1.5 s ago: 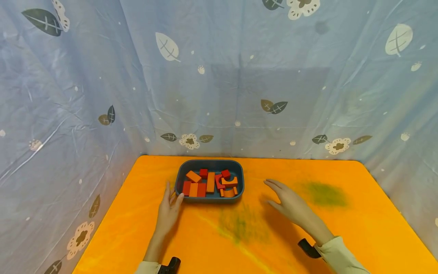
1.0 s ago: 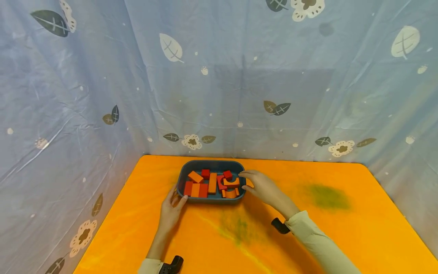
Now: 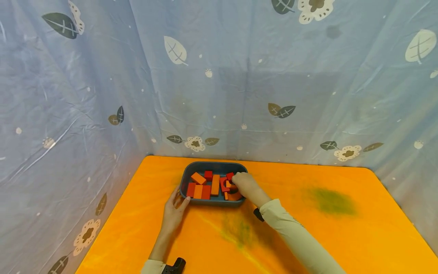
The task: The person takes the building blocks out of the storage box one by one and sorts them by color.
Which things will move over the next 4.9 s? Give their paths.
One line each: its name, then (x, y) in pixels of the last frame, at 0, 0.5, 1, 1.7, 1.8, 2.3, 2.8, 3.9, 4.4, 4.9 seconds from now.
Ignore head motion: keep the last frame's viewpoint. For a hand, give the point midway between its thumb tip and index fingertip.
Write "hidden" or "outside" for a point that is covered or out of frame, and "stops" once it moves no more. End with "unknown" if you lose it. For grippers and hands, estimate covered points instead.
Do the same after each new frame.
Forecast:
orange arch block: (231, 185) (235, 183) (248, 174) (261, 178) stops
orange arch block: (233, 196) (233, 196) (233, 196) (233, 196) (233, 196) (233, 196) (233, 196) (231, 195) (231, 186) (260, 175)
right hand: (238, 188) (241, 185) (253, 174) (268, 178) (268, 180) (268, 177) (249, 176) (238, 195) (235, 185) (267, 173)

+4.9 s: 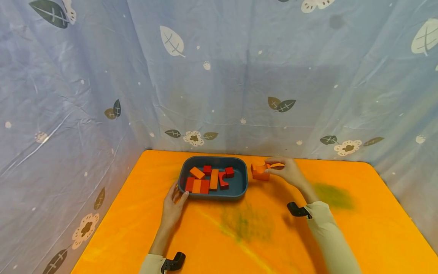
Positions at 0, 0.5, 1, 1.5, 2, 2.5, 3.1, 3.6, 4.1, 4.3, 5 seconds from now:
orange arch block: (259, 169) (281, 172) (279, 176) stops
long orange block: (214, 179) (214, 179) (214, 179) (214, 179) (214, 179) (214, 179) (213, 178) (214, 179) (216, 179) (218, 177) (239, 171)
right hand: (267, 167) (288, 171) (285, 176) (276, 167) (239, 168) (217, 169) (215, 170) (213, 173) (220, 171) (224, 170) (249, 170)

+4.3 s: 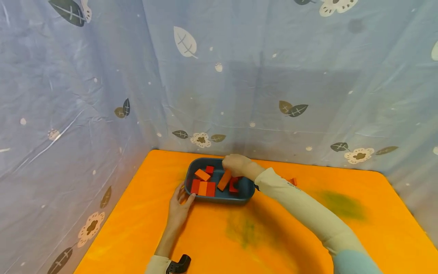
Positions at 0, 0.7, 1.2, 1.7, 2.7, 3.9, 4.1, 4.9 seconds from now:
long orange block: (224, 180) (247, 175) (283, 177) (312, 182) (310, 188) stops
right hand: (231, 173) (257, 175) (294, 179) (323, 184) (317, 186) (211, 180) (207, 180) (207, 177)

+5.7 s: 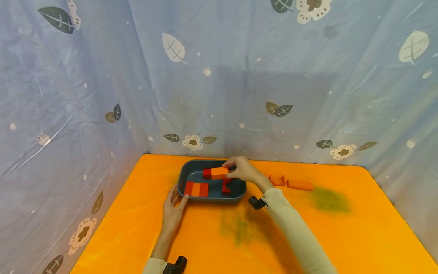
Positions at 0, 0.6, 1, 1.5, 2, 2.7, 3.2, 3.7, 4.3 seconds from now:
orange rectangular block: (220, 174) (256, 169) (290, 174) (321, 182) (324, 187) stops
right hand: (224, 172) (262, 168) (297, 174) (330, 181) (331, 189) (299, 172) (217, 169) (195, 188) (204, 191)

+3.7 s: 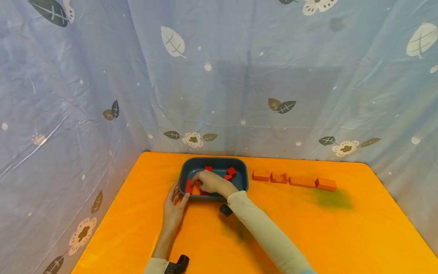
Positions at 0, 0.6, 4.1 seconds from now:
orange rectangular block: (196, 189) (204, 189) (348, 190)
red rectangular block: (204, 192) (212, 193) (217, 188)
right hand: (196, 186) (206, 189) unknown

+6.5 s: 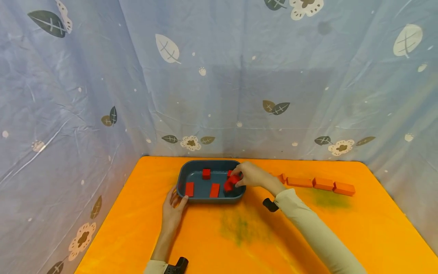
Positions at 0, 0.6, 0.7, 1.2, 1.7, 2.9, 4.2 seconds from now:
red arch block: (231, 183) (257, 177) (260, 179) (259, 190) stops
red cube block: (230, 174) (230, 174) (230, 174) (230, 174) (230, 174) (228, 178) (271, 180)
right hand: (232, 184) (264, 178) (267, 182) (266, 193) (268, 189) (229, 180) (273, 181)

